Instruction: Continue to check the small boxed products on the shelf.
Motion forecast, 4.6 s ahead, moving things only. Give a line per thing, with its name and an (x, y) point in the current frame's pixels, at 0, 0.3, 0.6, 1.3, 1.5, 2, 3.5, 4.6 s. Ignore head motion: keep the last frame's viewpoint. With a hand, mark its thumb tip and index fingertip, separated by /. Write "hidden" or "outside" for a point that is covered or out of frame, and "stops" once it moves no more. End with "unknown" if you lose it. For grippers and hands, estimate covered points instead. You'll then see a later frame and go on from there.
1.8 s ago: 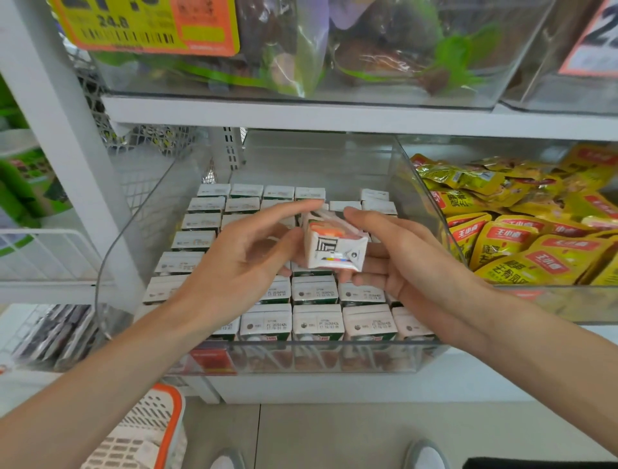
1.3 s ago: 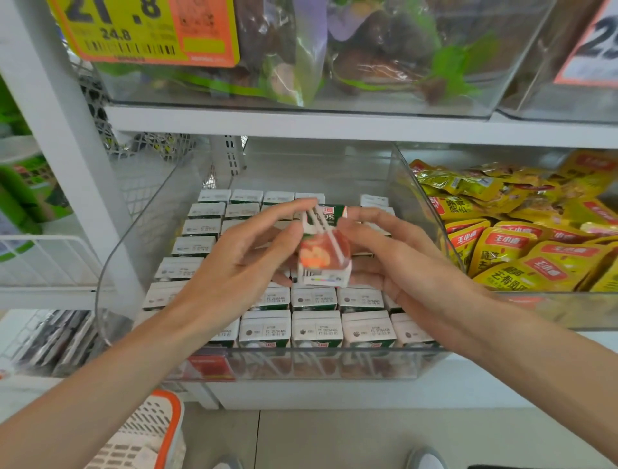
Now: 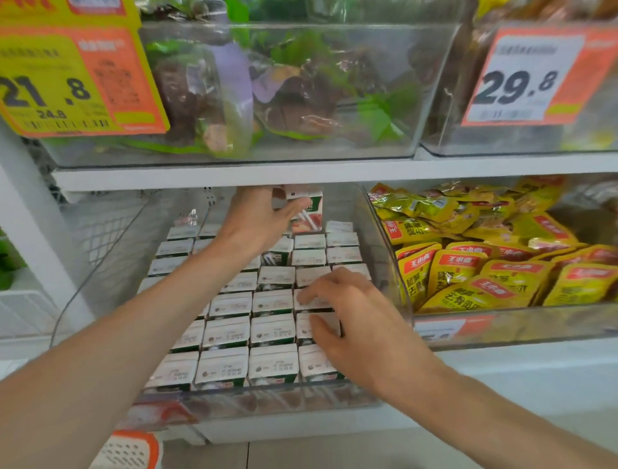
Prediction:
small green and white juice carton: (305, 210) (309, 215) (308, 226) hidden hidden hidden (296, 228) (296, 228)
crumpled green and white juice carton: (339, 227) (339, 227) (339, 227) (339, 227) (339, 227) (344, 221) (260, 291) (256, 274)
left hand: (309, 196)/(293, 187) (311, 216)/(305, 199) (305, 228)/(307, 214) (327, 226)/(339, 208) (331, 227)/(339, 210) (335, 221)/(346, 203) (245, 264)/(254, 249) (288, 311)/(285, 261)
right hand: (314, 310)/(295, 288) (316, 307)/(299, 281) (317, 308)/(298, 285) (318, 307)/(299, 286) (317, 307)/(299, 285) (316, 308)/(299, 284) (284, 292)/(282, 266) (278, 269)/(284, 253)

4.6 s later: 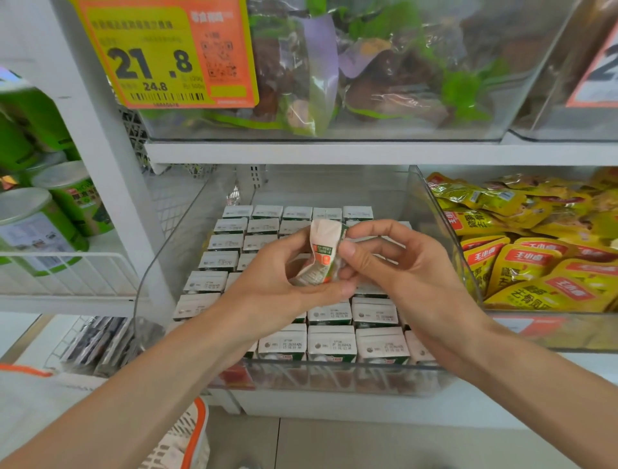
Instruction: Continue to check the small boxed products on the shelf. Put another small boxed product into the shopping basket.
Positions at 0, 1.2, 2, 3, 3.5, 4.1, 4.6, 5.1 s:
crumpled green and white juice carton: (321, 253) (341, 242) (336, 245) (325, 247) (320, 244) (317, 246) (49, 286) outside
left hand: (350, 292)/(347, 244) (342, 265)/(334, 229) (345, 265)/(336, 211) (322, 250)/(302, 219) (323, 266)/(313, 205) (325, 263)/(317, 214) (74, 303)/(39, 242) outside/(28, 458)
right hand: (348, 249)/(348, 236) (355, 226)/(354, 226) (352, 224)/(327, 238) (335, 278)/(343, 226) (324, 277)/(325, 233) (322, 277)/(319, 238) (118, 320)/(124, 267) (74, 439)/(56, 417)

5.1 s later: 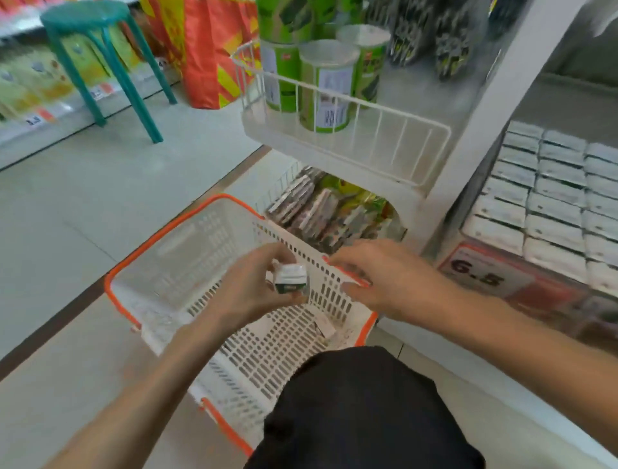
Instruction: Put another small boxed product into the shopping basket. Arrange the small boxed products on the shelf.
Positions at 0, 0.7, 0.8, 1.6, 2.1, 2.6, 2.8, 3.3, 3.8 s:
crumpled green and white juice carton: (290, 278) (303, 343) (303, 348) hidden hidden hidden hidden hidden hidden
clear plastic bin of juice cartons: (550, 208) (550, 208) (550, 208) (550, 208) (537, 229) (538, 230) (544, 223) (549, 204) (547, 208)
left hand: (303, 298)/(293, 270) (306, 354)/(303, 336) (310, 360)/(307, 338) outside (604, 332)/outside outside outside outside outside
right hand: (334, 275)/(318, 251) (349, 292)/(341, 274) (346, 292)/(339, 274) (600, 276)/(589, 258) outside outside outside outside outside

